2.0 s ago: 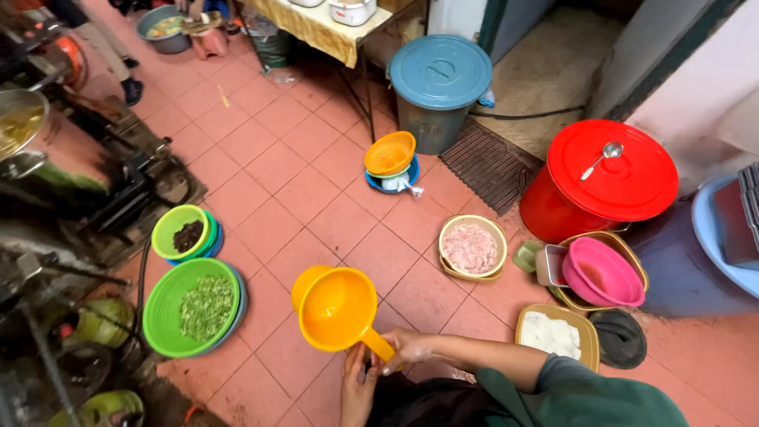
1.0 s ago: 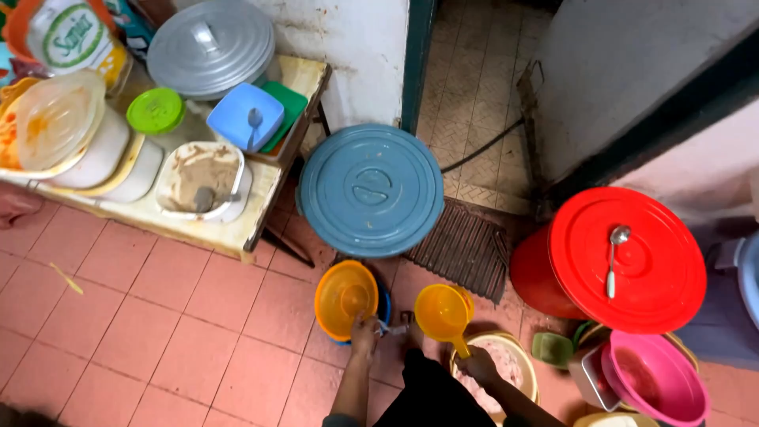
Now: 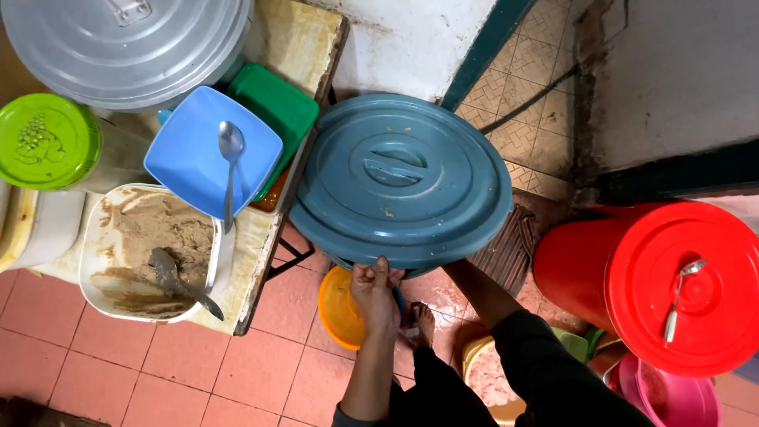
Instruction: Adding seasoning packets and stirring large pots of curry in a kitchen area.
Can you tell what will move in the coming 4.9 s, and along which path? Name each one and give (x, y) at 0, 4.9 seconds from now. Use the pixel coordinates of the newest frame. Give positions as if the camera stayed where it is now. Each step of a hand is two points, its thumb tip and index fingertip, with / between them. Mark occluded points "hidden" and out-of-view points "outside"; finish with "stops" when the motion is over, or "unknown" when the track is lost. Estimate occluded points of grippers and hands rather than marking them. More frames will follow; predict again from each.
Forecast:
left hand: (380, 258)/(377, 263) outside
right hand: (432, 254)/(430, 243) outside

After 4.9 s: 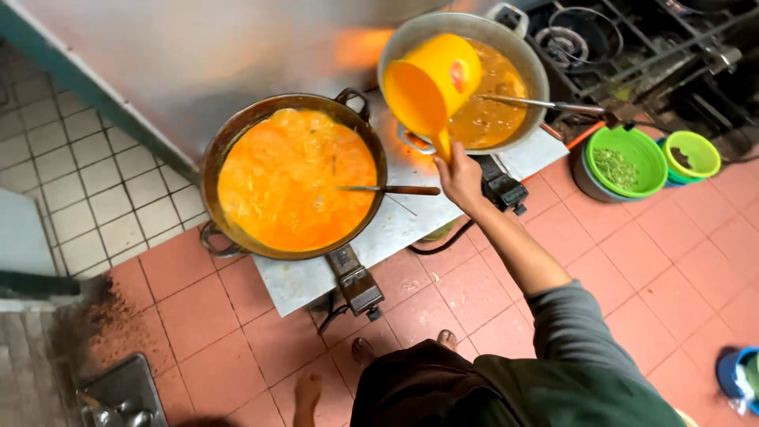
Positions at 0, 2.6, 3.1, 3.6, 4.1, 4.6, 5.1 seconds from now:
orange plastic water dipper: (433, 85) outside outside outside hidden hidden hidden
right hand: (438, 159)/(449, 147) outside outside outside outside outside outside

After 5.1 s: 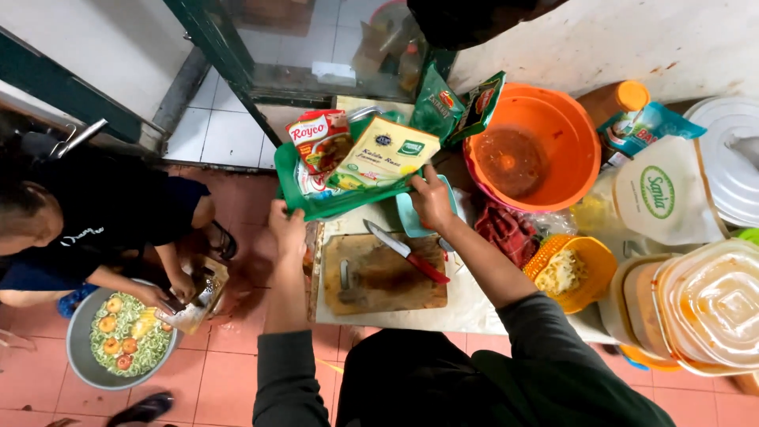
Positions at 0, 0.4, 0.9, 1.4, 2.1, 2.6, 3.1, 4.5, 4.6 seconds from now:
green rectangular plastic basket: (350, 187) (355, 267) (370, 276) (367, 285) (367, 285) (367, 285) (367, 285) hidden hidden
yellow-green Knorr seasoning pouch: (384, 155) (384, 155) (384, 155) (393, 261) (419, 251) (459, 234) (541, 276) outside outside
red Royco seasoning packet: (320, 140) (320, 140) (320, 140) (320, 140) (320, 140) (361, 240) (478, 279) outside outside
left hand: (302, 213)/(295, 209) (307, 301)/(301, 297) (319, 300)/(312, 298) (363, 260)/(367, 251) (413, 214)/(421, 215) (344, 236)/(344, 227) (469, 286)/(465, 285) outside outside
right hand: (415, 195)/(410, 188) (419, 288)/(416, 283) (446, 310)/(458, 293) (422, 266)/(426, 254) (422, 267)/(395, 245) (474, 271)/(455, 246) (550, 320)/(529, 285) outside outside

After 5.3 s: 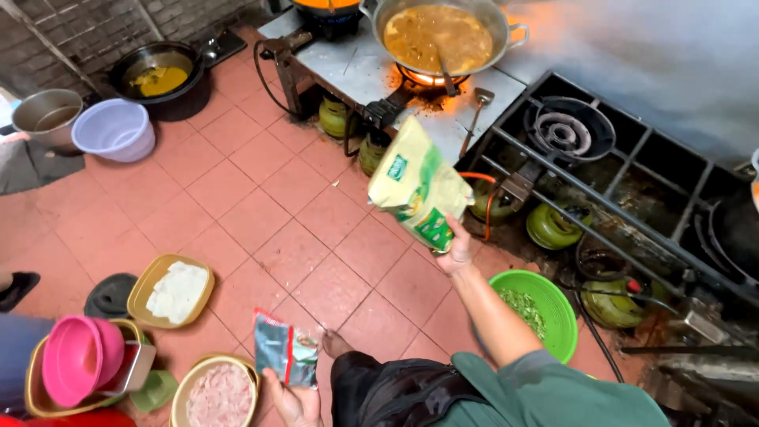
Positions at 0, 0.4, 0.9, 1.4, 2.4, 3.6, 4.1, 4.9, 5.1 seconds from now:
yellow-green Knorr seasoning pouch: (419, 185) (321, 117) outside outside outside outside outside outside outside
red Royco seasoning packet: (286, 349) (206, 158) outside outside outside outside outside outside outside
left hand: (266, 368)/(276, 343) (209, 214)/(209, 204) (214, 60)/(219, 61) (217, 2)/(224, 7) outside outside outside outside outside
right hand: (449, 215)/(437, 204) (347, 135)/(340, 132) outside outside outside outside outside outside outside

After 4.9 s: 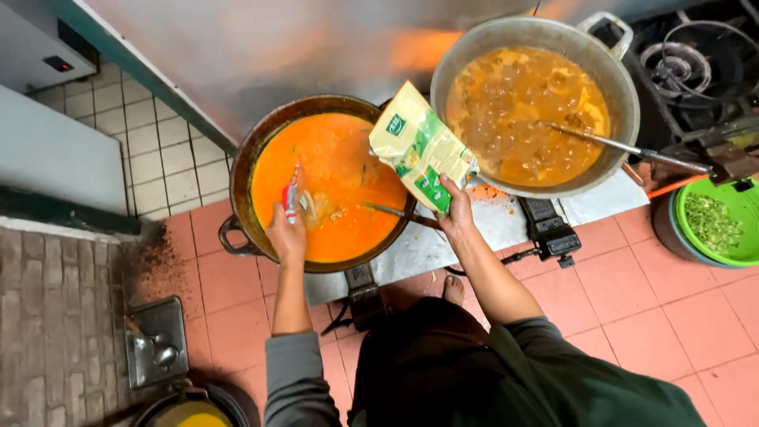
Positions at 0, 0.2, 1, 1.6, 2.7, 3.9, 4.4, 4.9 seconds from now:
yellow-green Knorr seasoning pouch: (422, 148) (420, 155) (440, 176) (580, 222) outside outside outside outside
red Royco seasoning packet: (293, 196) (290, 195) (290, 203) (321, 222) outside outside outside outside
left hand: (297, 211)/(286, 210) (295, 218)/(286, 216) (294, 224)/(287, 225) (321, 240)/(315, 232) outside outside outside outside
right hand: (443, 175)/(437, 169) (442, 181)/(436, 174) (462, 204)/(457, 193) (594, 259)/(580, 246) outside outside outside outside

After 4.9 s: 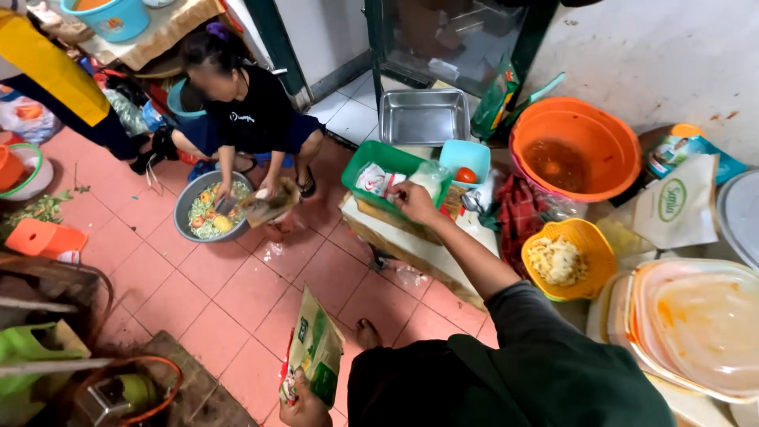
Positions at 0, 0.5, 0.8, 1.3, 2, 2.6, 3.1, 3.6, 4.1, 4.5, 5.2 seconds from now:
yellow-green Knorr seasoning pouch: (315, 349) (286, 191) (345, 147) (408, 164) (408, 143) (404, 132) (391, 157) (384, 156) (384, 156) (384, 156) hidden
red Royco seasoning packet: (288, 370) (255, 213) (309, 163) (386, 153) (400, 138) (393, 129) (377, 157) (378, 146) (378, 146) hidden hidden
white and red Sasa packet: (375, 180) (378, 190) (396, 167) (452, 198) (451, 187) (449, 177) (449, 177) (449, 177) (465, 210) (490, 279) outside
blue and white salt packet: hidden (385, 204) (385, 204) (385, 204) (385, 204) (386, 201) (412, 174) (370, 188) (373, 219) (424, 246) outside
left hand: (299, 372)/(297, 368) (267, 211)/(268, 211) (316, 163)/(318, 168) (378, 153)/(383, 151) (376, 138)/(388, 131) (371, 133)/(382, 123) (368, 164)/(369, 151) (369, 215)/(398, 195) (360, 229)/(374, 225) (416, 263)/(452, 244) outside
right hand: (393, 202)/(391, 193) (382, 175)/(378, 172) (407, 166)/(403, 160) (467, 197)/(467, 196) (440, 182)/(443, 176) (406, 203)/(407, 198) (422, 190)/(428, 189) (367, 189)/(376, 179) (457, 231)/(476, 212) (494, 296)/(499, 289) outside

